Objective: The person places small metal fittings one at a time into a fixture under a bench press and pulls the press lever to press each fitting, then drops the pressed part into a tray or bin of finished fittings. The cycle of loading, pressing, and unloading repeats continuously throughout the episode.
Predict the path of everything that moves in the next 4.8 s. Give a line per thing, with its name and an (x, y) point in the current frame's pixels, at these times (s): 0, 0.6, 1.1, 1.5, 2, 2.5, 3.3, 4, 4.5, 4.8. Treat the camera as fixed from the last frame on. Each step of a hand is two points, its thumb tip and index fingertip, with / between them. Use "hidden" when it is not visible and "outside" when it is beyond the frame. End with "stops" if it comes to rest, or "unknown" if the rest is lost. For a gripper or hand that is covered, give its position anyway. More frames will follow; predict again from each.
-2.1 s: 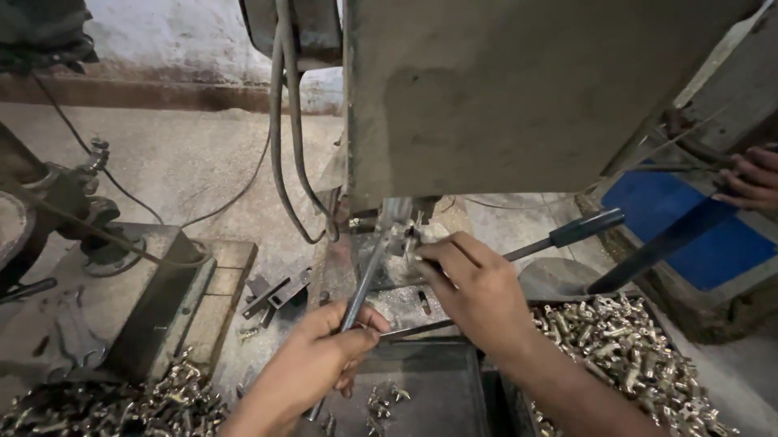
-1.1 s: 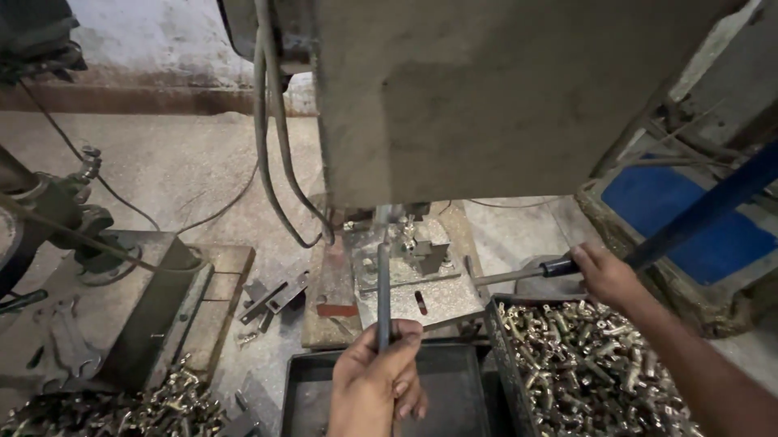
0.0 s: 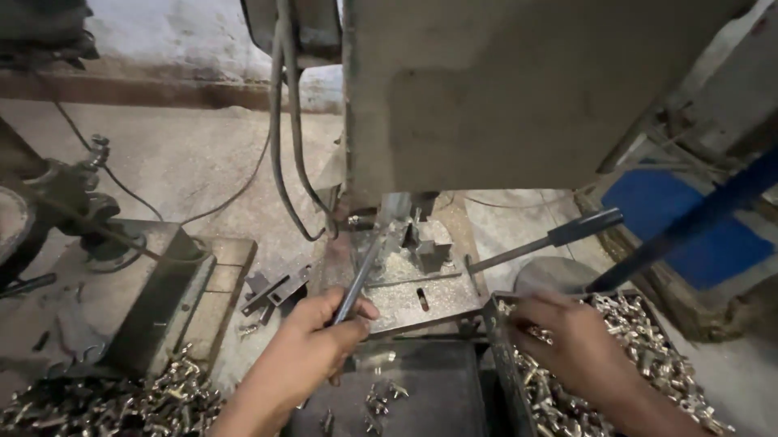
steel clamp lever rod: (354, 295) (393, 310) (393, 304) (393, 305) (356, 301) (362, 299) (393, 305) (379, 301) (347, 299) (357, 299)
press lever with dark grip: (564, 234) (566, 241) (562, 270) (570, 242) (570, 242) (570, 242) (561, 268) (568, 235) stops
small metal fitting: (511, 311) (418, 238) (418, 238) (418, 238) (418, 238) (418, 238) hidden hidden hidden hidden
small metal fitting: hidden hidden hidden hidden hidden hidden hidden hidden (501, 309) (416, 242)
left hand: (365, 331)/(371, 323) (422, 346)/(427, 335) (419, 341)/(425, 333) (419, 347)/(424, 338) (366, 344)/(375, 337) (376, 340)/(385, 333) (421, 346)/(427, 337) (396, 349)/(402, 345) (359, 341)/(369, 334) (369, 342)/(379, 334)
right hand: (512, 336)/(517, 324) (549, 219)/(553, 208) (586, 247)/(584, 249) (606, 283)/(597, 289) (562, 374)/(563, 371) (426, 279)/(416, 264) (582, 252)/(577, 255) (553, 420)/(540, 391) (520, 318)/(515, 305) (428, 289)/(416, 276)

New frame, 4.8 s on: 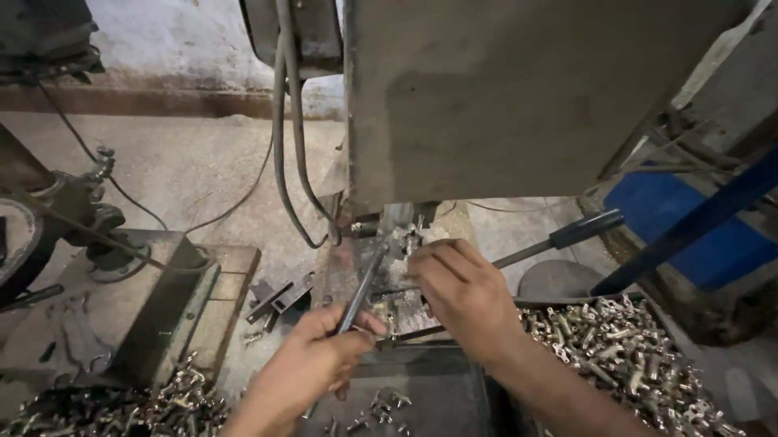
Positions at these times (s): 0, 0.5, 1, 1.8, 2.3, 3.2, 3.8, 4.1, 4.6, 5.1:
steel clamp lever rod: (355, 303) (359, 305) (388, 312) (392, 310) (351, 302) (350, 303) (368, 307) (391, 314) stops
press lever with dark grip: (565, 235) (565, 235) (565, 235) (573, 257) (566, 235) (566, 235) (566, 235) (562, 240) (558, 268) (567, 237)
small metal fitting: hidden hidden hidden hidden hidden (413, 268) (407, 303) stops
left hand: (368, 346)/(378, 338) (375, 343)/(383, 333) (418, 346)/(424, 336) (420, 342)/(425, 333) (362, 343)/(370, 340) (361, 345)/(373, 335) (386, 354)/(393, 345) (419, 346)/(424, 337) (417, 342)/(422, 335) (421, 349)/(422, 342)
right hand: (425, 292)/(413, 279) (429, 312)/(420, 289) (517, 253)/(516, 233) (610, 233)/(603, 243) (544, 414)/(531, 401) (410, 293)/(423, 280) (421, 276)/(435, 266) (550, 223)/(561, 212) (580, 248)/(571, 253) (554, 333)/(551, 325)

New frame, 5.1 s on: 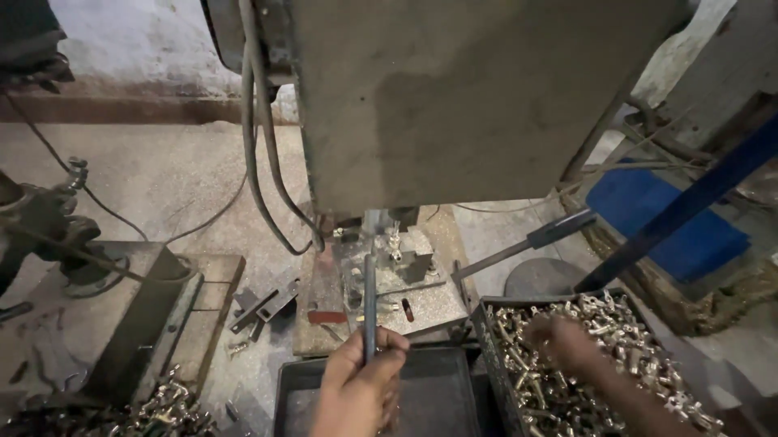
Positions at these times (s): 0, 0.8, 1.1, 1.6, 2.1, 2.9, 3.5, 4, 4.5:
steel clamp lever rod: (370, 314) (331, 314) (335, 314) (358, 312) (367, 319) (367, 315) (336, 311) (330, 313) (352, 310)
press lever with dark grip: (543, 235) (543, 235) (543, 235) (543, 235) (531, 245) (542, 259) (538, 239) stops
small metal fitting: hidden (467, 288) (386, 258) (389, 251) stops
small metal fitting: hidden hidden hidden hidden hidden hidden hidden (516, 296) (388, 249)
left hand: (400, 355)/(401, 347) (345, 351)/(356, 343) (351, 355)/(361, 345) (381, 355)/(387, 349) (396, 351)/(400, 341) (394, 345)/(400, 336) (348, 350)/(358, 341) (345, 350)/(354, 343) (373, 356)/(379, 344)
right hand: (538, 333)/(535, 325) (482, 301)/(473, 286) (399, 294)/(384, 277) (392, 293)/(389, 280) (517, 222)/(522, 222) (588, 229)/(577, 246) (533, 386)/(531, 376) (516, 324)/(525, 306) (394, 285)/(392, 275)

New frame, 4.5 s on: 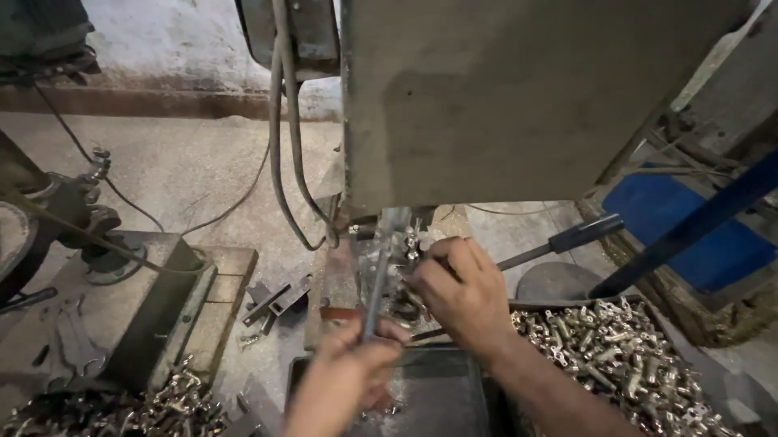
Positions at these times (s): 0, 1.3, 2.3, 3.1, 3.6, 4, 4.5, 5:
steel clamp lever rod: (374, 306) (388, 315) (359, 312) (343, 306) (384, 309) (391, 307) (385, 313) (356, 306)
press lever with dark grip: (565, 240) (565, 240) (565, 240) (565, 240) (556, 249) (560, 269) (565, 242) (565, 242)
small metal fitting: hidden hidden (448, 300) (404, 249) (411, 241) stops
left hand: (396, 352)/(401, 340) (416, 354)/(420, 345) (380, 306)/(382, 306) (358, 345)/(363, 344) (405, 323)/(416, 351) (409, 324)/(418, 352) (412, 333)/(415, 358) (372, 338)/(359, 355)
right hand: (418, 282)/(417, 272) (580, 313)/(567, 322) (461, 328)/(464, 319) (418, 288)/(412, 278) (593, 223)/(587, 234) (595, 252)/(580, 265) (601, 271)/(586, 283) (559, 396)/(558, 387)

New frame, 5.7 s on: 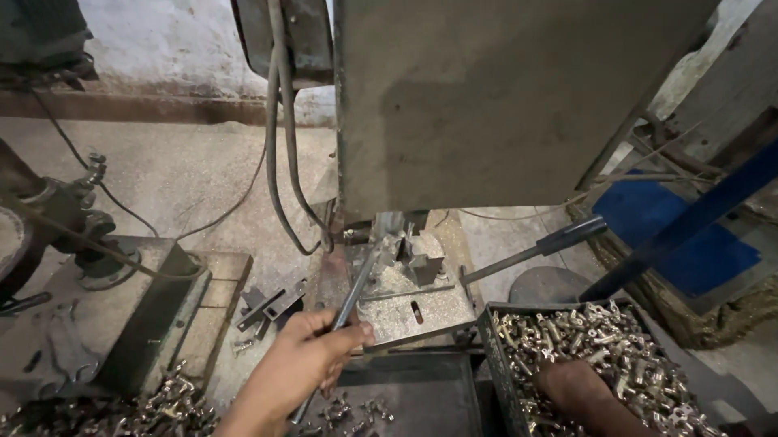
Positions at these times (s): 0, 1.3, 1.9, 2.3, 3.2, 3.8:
steel clamp lever rod: (346, 308) (386, 313) (383, 315) (357, 309) (353, 310) (387, 311)
press lever with dark grip: (553, 243) (552, 255) (555, 265) (553, 242) (553, 242) (555, 256)
small metal fitting: hidden hidden hidden hidden (403, 263) (388, 324)
left hand: (364, 334)/(359, 347) (416, 342)/(422, 337) (413, 342)/(419, 339) (379, 346)/(380, 347) (370, 345)/(371, 347) (415, 341)/(421, 337)
right hand: (553, 390)/(550, 385) (570, 235)/(571, 238) (594, 240)/(591, 250) (538, 425)/(523, 398) (411, 279)/(417, 269) (573, 236)/(575, 235)

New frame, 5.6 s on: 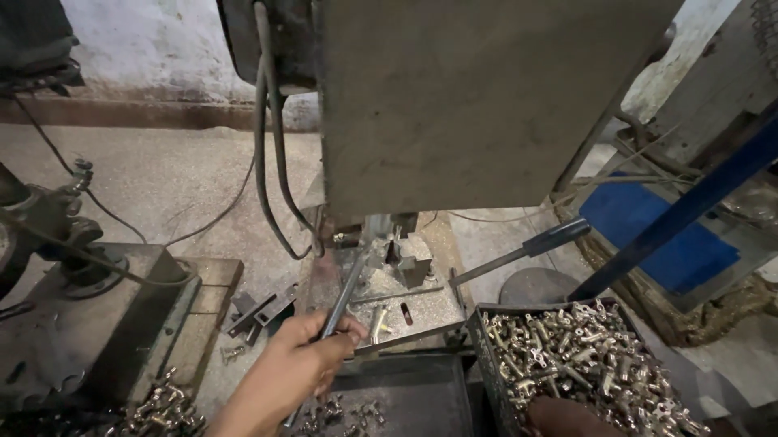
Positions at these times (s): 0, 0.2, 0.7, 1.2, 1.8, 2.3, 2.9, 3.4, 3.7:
steel clamp lever rod: (337, 312) (334, 312) (326, 311) (332, 309) (374, 314) (370, 309) (361, 311) (334, 308) (336, 308)
press lever with dark grip: (539, 244) (539, 244) (539, 244) (539, 244) (529, 242) (529, 271) (534, 241) stops
small metal fitting: hidden hidden hidden (405, 288) (394, 246) (394, 246) (394, 246) (394, 246) hidden
left hand: (352, 342)/(360, 342) (351, 341)/(358, 339) (341, 341)/(350, 338) (347, 341)/(353, 337) (403, 340)/(409, 336) (399, 339)/(403, 334) (379, 350)/(381, 346) (350, 344)/(357, 341) (351, 344)/(355, 340)

